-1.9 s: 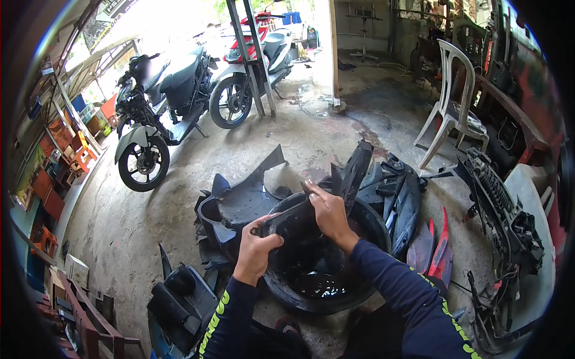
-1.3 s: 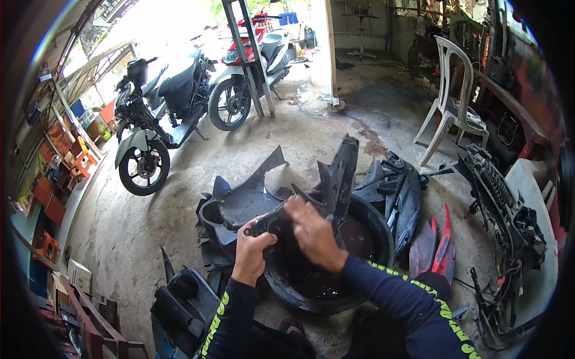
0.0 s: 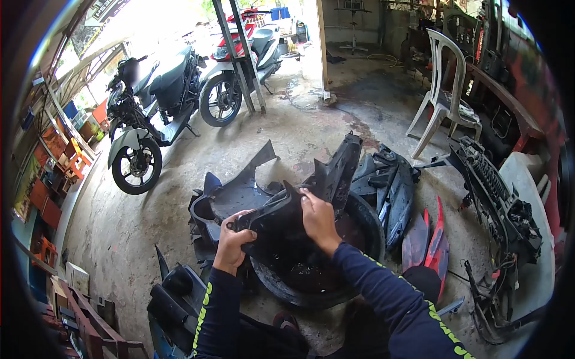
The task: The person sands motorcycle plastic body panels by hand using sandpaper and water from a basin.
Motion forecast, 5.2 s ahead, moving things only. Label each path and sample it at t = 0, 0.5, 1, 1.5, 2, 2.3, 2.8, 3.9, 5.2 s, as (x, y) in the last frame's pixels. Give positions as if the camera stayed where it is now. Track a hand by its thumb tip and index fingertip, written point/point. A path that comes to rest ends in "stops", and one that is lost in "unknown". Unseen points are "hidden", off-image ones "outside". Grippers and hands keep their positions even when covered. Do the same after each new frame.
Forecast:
left hand: (252, 234)/(257, 210) (254, 235)/(258, 210) (253, 235)/(259, 210) (254, 236)/(257, 211) (248, 230)/(255, 207) (246, 229)/(254, 207) (249, 229)/(254, 208) (240, 226)/(246, 206) (242, 225)/(249, 208)
right hand: (305, 194)/(303, 187) (302, 195)/(300, 187) (306, 203)/(305, 190) (298, 200)/(295, 187) (291, 200)/(287, 185) (299, 204)/(296, 193) (295, 197)/(292, 188) (311, 211)/(308, 201) (298, 204)/(296, 189)

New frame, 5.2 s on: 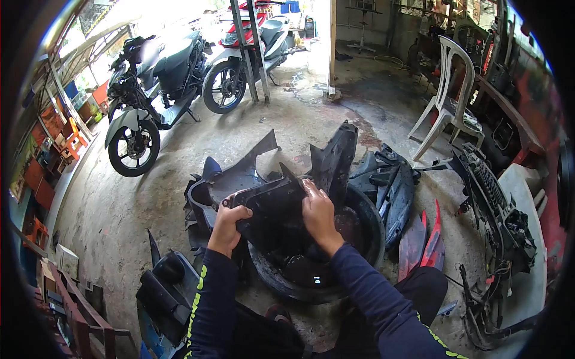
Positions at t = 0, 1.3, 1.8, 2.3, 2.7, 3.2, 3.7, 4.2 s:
left hand: (247, 210)/(255, 193) (250, 212)/(257, 191) (256, 218)/(262, 196) (259, 217)/(264, 194) (259, 221)/(265, 198) (257, 216)/(264, 195) stops
right hand: (305, 192)/(304, 177) (306, 186)/(300, 175) (304, 187)/(297, 172) (301, 179)/(294, 167) (309, 187)/(301, 173) (302, 182)/(293, 169) (305, 182)/(298, 169) (310, 184)/(302, 172)

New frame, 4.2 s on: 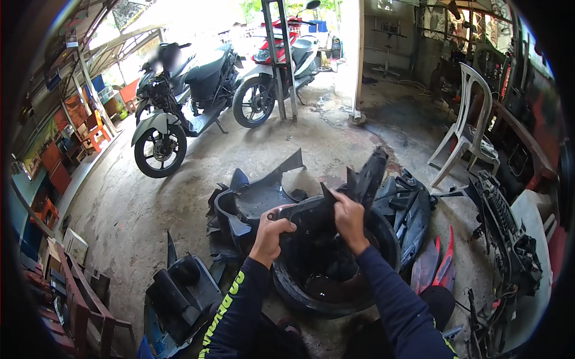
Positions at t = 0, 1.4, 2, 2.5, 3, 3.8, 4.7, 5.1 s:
large black V-shaped motorcycle front panel: (328, 224) (366, 219) (363, 218) (364, 216) stops
small dark piece of sandpaper: hidden (321, 236) (325, 214) (327, 216) (322, 226) (333, 222) (334, 227) (344, 221)
left hand: (292, 226)/(299, 208) (303, 255)/(309, 246) (294, 246)/(308, 239) (298, 245)/(309, 240) (296, 249)/(310, 243) (301, 245)/(312, 241) stops
right hand: (340, 202)/(333, 191) (328, 246)/(320, 233) (329, 219)/(324, 209) (331, 225)/(324, 215) (329, 235)/(321, 227) (338, 233)/(333, 223) (336, 238)/(335, 225) (343, 230)/(343, 217)

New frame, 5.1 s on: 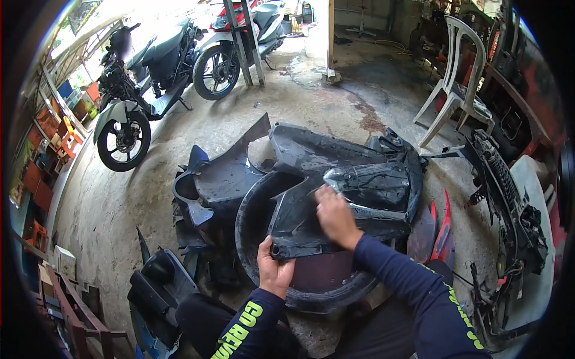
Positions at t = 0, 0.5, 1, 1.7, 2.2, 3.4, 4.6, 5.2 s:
small dark piece of sandpaper: (319, 195) (310, 204) (305, 210) (286, 210) (282, 212) (307, 184) (290, 222) (310, 197)
left hand: (267, 234)/(277, 226) (267, 235)/(276, 227) (269, 234)/(278, 227) (281, 243)/(283, 233) stops
right hand: (319, 207)/(318, 190) (312, 215)/(315, 196) (310, 217)/(311, 199) (296, 225)/(286, 210) (294, 225)/(282, 209) (310, 199)/(300, 184) (305, 233)/(290, 224) (319, 211)/(311, 197)

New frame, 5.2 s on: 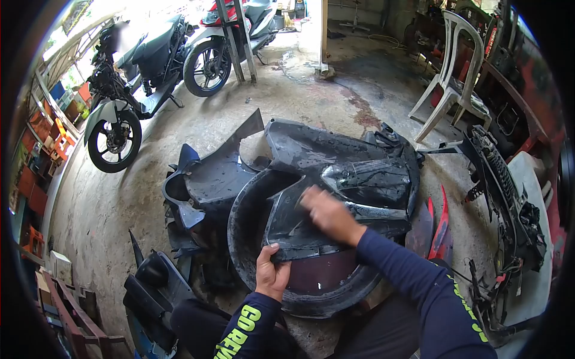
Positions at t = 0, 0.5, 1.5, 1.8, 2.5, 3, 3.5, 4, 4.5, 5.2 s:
small dark piece of sandpaper: (305, 197) (286, 220) (275, 221) (276, 219) (277, 222) (275, 221) (276, 219) (285, 216) (282, 218) (313, 176)
left hand: (277, 244)/(279, 230) (263, 238)/(274, 228) (267, 236)/(275, 227) (267, 237)/(275, 228) (256, 234)/(275, 222) (249, 232)/(272, 221) (253, 230)/(273, 218) (253, 229)/(274, 219) (255, 228)/(276, 218) (269, 235)/(281, 228)
right hand: (315, 212)/(306, 197) (301, 232)/(287, 221) (290, 233)/(276, 221) (293, 227)/(276, 221) (289, 235)/(275, 227) (284, 227)/(274, 222) (282, 229)/(274, 226) (297, 228)/(282, 219) (297, 233)/(280, 225) (309, 190)/(307, 178)

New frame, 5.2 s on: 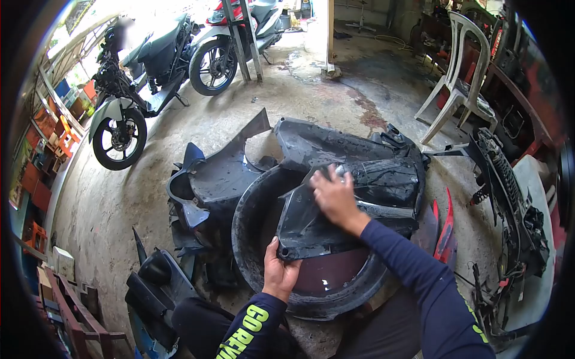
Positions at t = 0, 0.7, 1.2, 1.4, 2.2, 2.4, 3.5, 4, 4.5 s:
small dark piece of sandpaper: (319, 177) (335, 185) (341, 184) (334, 192) (317, 177) (315, 178) (306, 182) (320, 192) (323, 193)
right hand: (315, 191)/(313, 179) (335, 198)/(333, 183) (335, 200)/(335, 185) (335, 206)/(332, 192) (313, 197)/(308, 182) (313, 194)/(308, 180) (314, 199)/(306, 186) (327, 206)/(321, 192) (325, 206)/(323, 191)

